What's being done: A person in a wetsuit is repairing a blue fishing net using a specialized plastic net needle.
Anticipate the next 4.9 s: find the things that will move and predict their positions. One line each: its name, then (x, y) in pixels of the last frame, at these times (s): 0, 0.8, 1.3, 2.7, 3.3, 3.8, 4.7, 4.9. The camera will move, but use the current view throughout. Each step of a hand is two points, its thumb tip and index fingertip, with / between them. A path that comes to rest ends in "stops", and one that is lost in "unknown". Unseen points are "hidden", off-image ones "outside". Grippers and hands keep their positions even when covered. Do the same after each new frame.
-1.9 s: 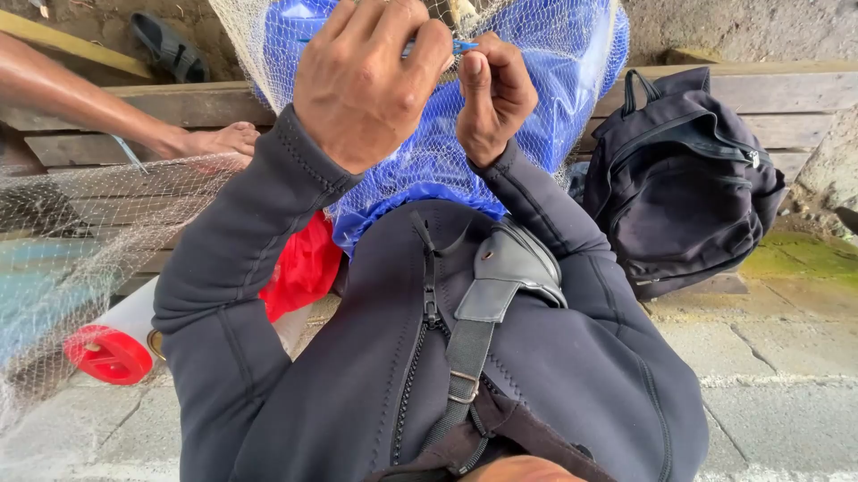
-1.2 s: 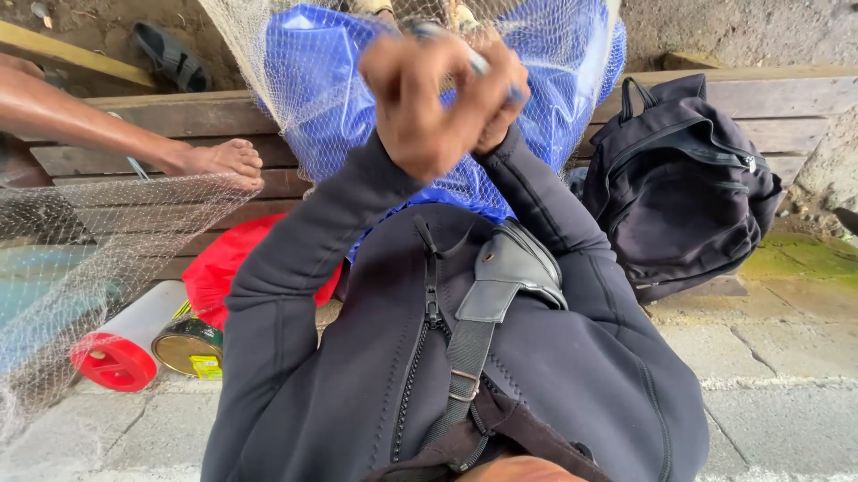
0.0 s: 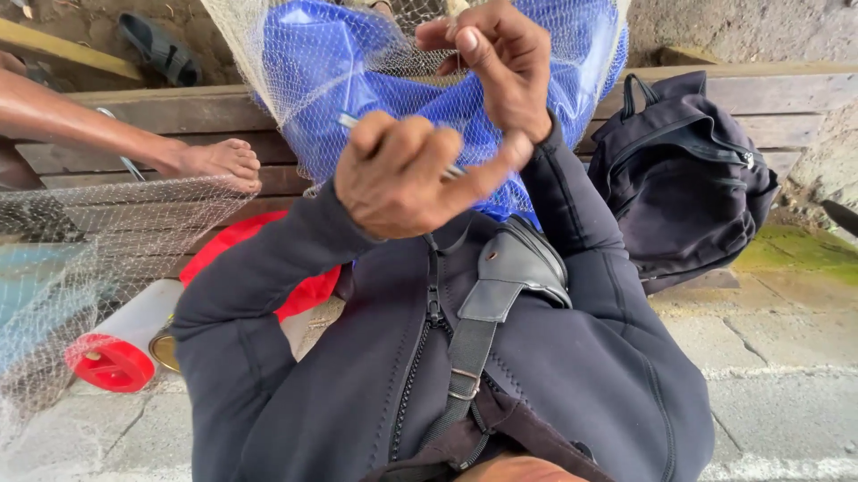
blue plastic net needle: (399, 147) (409, 90) (330, 233) hidden hidden hidden hidden (358, 157)
white mesh fishing net: (440, 83) (436, 77) (436, 84) (421, 82) (404, 98) (425, 101) (442, 104) (443, 106)
left hand: (464, 142)/(523, 141) (488, 174)/(489, 104) (323, 260)/(375, 222) (405, 149)/(432, 128) (382, 174)/(395, 155) (354, 150)/(365, 133) (371, 153)/(375, 137) (364, 148)/(381, 128)
right hand: (465, 36)/(455, 42) (459, 36)/(443, 49) (450, 62)/(443, 62) (440, 52)/(440, 55) (405, 84)/(387, 38) (459, 36)/(469, 4) (476, 41)/(477, 36) (471, 43)/(475, 52)

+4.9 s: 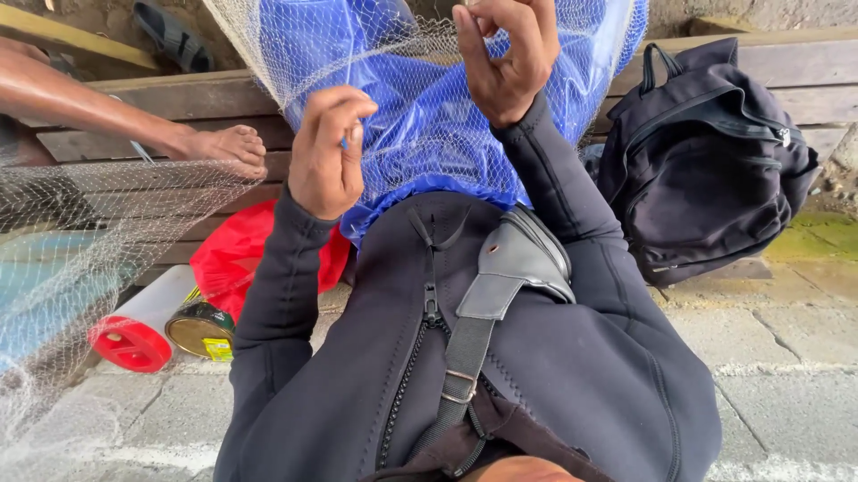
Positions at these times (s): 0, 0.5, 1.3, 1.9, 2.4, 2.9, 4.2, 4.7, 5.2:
blue plastic net needle: (347, 137) (388, 44) (435, 120) (446, 135) (435, 133) (401, 62) (408, 9) (411, 6) (424, 28)
left hand: (353, 127)/(371, 106) (409, 48)/(403, 40) (451, 119)/(445, 93) (461, 135)/(464, 129) (462, 128)/(465, 125) (390, 68)/(404, 57) (415, 19)/(414, 7) (419, 12)/(418, 0) (436, 51)/(421, 10)
right hand: (464, 11)/(468, 20) (452, 18)/(460, 28) (454, 14)/(464, 21) (435, 33)/(444, 30) (429, 31)/(442, 33) (438, 25)/(451, 38) (460, 28)/(470, 39) (462, 30)/(470, 39) (462, 35)/(468, 41)

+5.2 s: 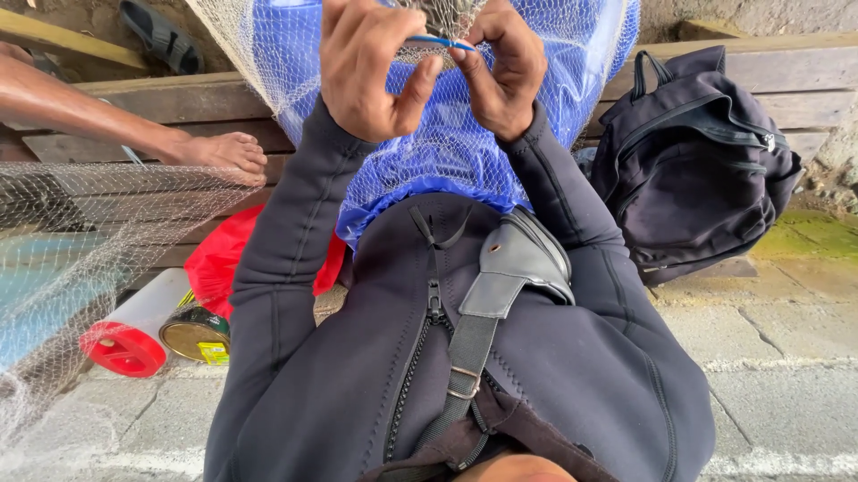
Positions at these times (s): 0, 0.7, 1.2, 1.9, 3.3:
blue plastic net needle: (422, 40) (467, 64) (427, 91) (428, 58) (416, 228)
white mesh fishing net: (442, 78) (420, 64) (437, 67) hidden (436, 81)
left hand: (434, 63)/(419, 23) (505, 120)/(508, 132) (427, 107)/(449, 82) (423, 69)/(436, 54) (443, 186)/(436, 187)
right hand: (460, 46)/(465, 51) (465, 27)/(476, 37) (472, 14)/(480, 23) unknown

